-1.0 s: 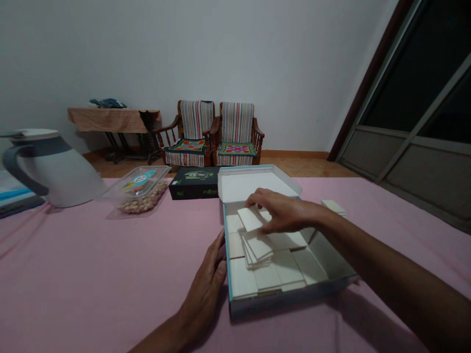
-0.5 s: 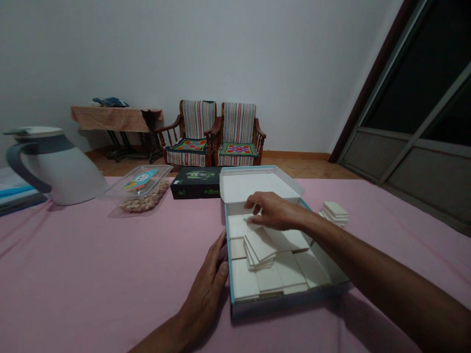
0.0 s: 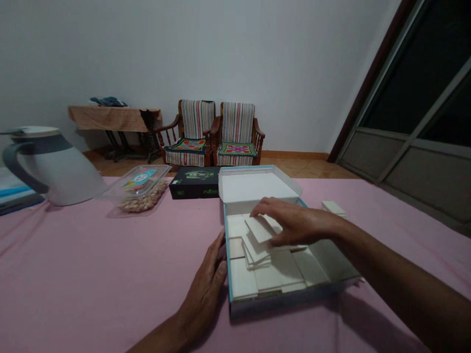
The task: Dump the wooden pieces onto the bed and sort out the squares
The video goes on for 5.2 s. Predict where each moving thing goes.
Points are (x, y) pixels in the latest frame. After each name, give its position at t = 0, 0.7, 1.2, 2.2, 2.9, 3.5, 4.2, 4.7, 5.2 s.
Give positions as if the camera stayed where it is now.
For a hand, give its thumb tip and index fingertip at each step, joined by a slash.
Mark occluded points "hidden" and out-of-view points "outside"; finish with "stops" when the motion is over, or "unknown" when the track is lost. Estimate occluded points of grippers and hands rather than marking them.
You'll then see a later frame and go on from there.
pale wooden tile: (260, 228) (254, 222) (249, 221) hidden (251, 220) stops
pale wooden tile: (258, 248) (258, 248) (258, 248) (255, 245) (264, 219) (267, 220) (268, 218) stops
pale wooden tile: hidden hidden hidden hidden (255, 246) (255, 246) (258, 246) (284, 217) (285, 216)
right hand: (270, 246)/(254, 222) (255, 216)/(254, 220) (241, 215)/(253, 230) (227, 230)/(241, 240) (275, 236)/(264, 217) (281, 227)/(275, 219) (267, 261)/(253, 233) (293, 224)/(285, 217) (265, 271)/(254, 247)

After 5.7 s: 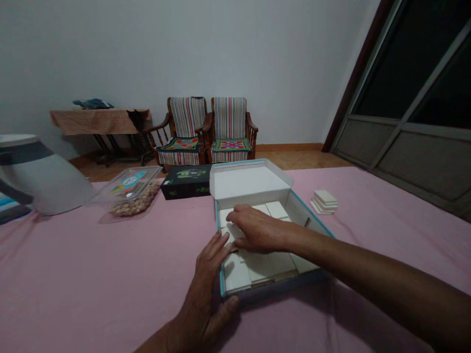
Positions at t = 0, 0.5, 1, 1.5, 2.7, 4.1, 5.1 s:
pale wooden tile: hidden (251, 246) (251, 235) stops
small stack of cream wooden tiles: (325, 197) (325, 197) (325, 197) (325, 197) (323, 199) (330, 198) (288, 224)
right hand: (237, 246)/(235, 228) (263, 264)/(255, 240) (262, 242)/(254, 230) (258, 232)/(246, 221) (330, 213)/(320, 198) (328, 208)/(322, 194) (296, 239)/(288, 219)

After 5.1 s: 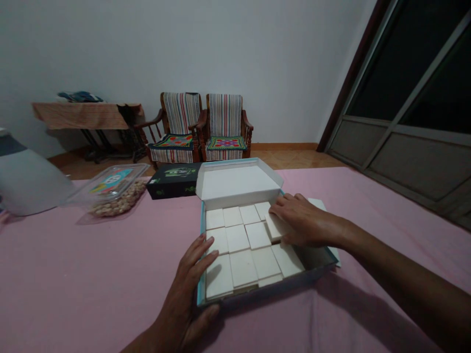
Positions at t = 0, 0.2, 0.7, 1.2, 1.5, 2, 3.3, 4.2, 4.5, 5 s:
stack of white wooden tiles: (317, 205) (317, 205) (317, 205) (311, 204) (312, 196) (252, 216) (257, 215) stops
loose bunch of white wooden tiles: (335, 256) (335, 256) (335, 256) (335, 256) (335, 256) (335, 256) (336, 224) (237, 258) (243, 262) (266, 255)
left hand: (215, 304)/(216, 258) (215, 303)/(217, 257) (215, 301)/(217, 257) (216, 299)/(218, 255) (215, 301)/(217, 257) (213, 301)/(216, 260) (209, 305)/(203, 250) unknown
right hand: (283, 241)/(276, 221) (281, 246)/(273, 224) (304, 198)/(301, 190) (315, 215)/(305, 201) (310, 206)/(307, 193) (259, 226)/(253, 205) (332, 238)/(320, 213) (237, 287)/(225, 246) (245, 293)/(232, 248) (270, 281)/(252, 241)

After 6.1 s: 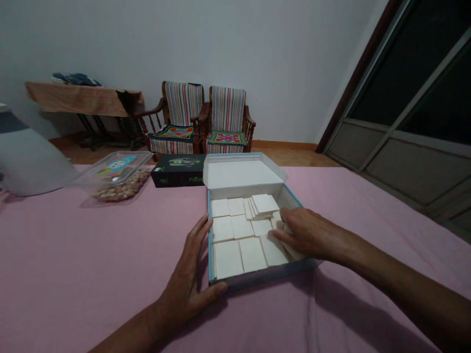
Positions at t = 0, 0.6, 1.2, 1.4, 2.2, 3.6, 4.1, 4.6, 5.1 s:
loose bunch of white wooden tiles: (291, 241) (296, 243) (292, 251) (292, 251) (297, 245) (298, 241) (303, 239) (300, 243) (304, 238)
right hand: (272, 228)/(283, 227) (291, 230)/(296, 237) (282, 238)/(270, 245) (280, 243)/(263, 248) (302, 238)/(303, 249) (299, 224)/(293, 224) (308, 228)/(301, 227) (299, 238)/(297, 234) (313, 227)/(301, 226)

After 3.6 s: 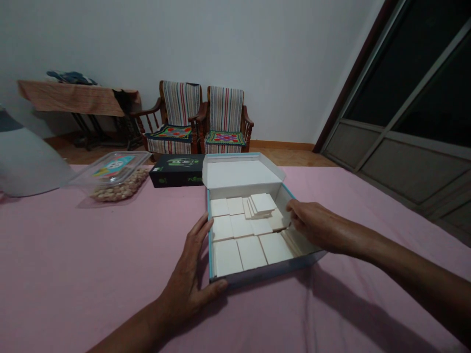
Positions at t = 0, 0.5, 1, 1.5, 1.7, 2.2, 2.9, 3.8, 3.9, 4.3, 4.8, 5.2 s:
right hand: (296, 222)/(291, 223) (305, 226)/(298, 225) (296, 236)/(295, 233) (310, 225)/(299, 225) (308, 227)/(297, 225) (305, 240)/(301, 234) (308, 241)/(302, 238) (303, 231)/(290, 233) (299, 235)/(285, 234) (297, 233)/(282, 235) (303, 242)/(292, 240) (301, 242)/(285, 231)

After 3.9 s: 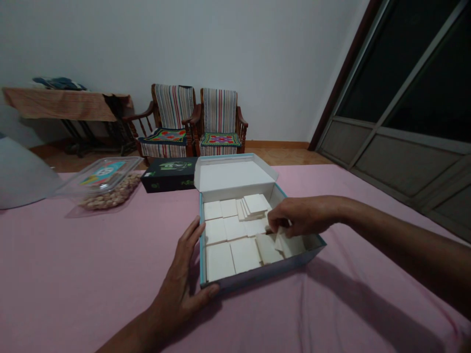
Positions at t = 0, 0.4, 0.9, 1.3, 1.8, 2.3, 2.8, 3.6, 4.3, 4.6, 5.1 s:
right hand: (292, 235)/(279, 234) (290, 233)/(276, 236) (297, 242)/(287, 240) (295, 242)/(279, 231) (297, 239)/(293, 239) (289, 236)/(277, 235) (297, 238)/(286, 233) (289, 247)/(284, 230) (300, 234)/(283, 235) (300, 238)/(274, 228) (306, 229)/(286, 223)

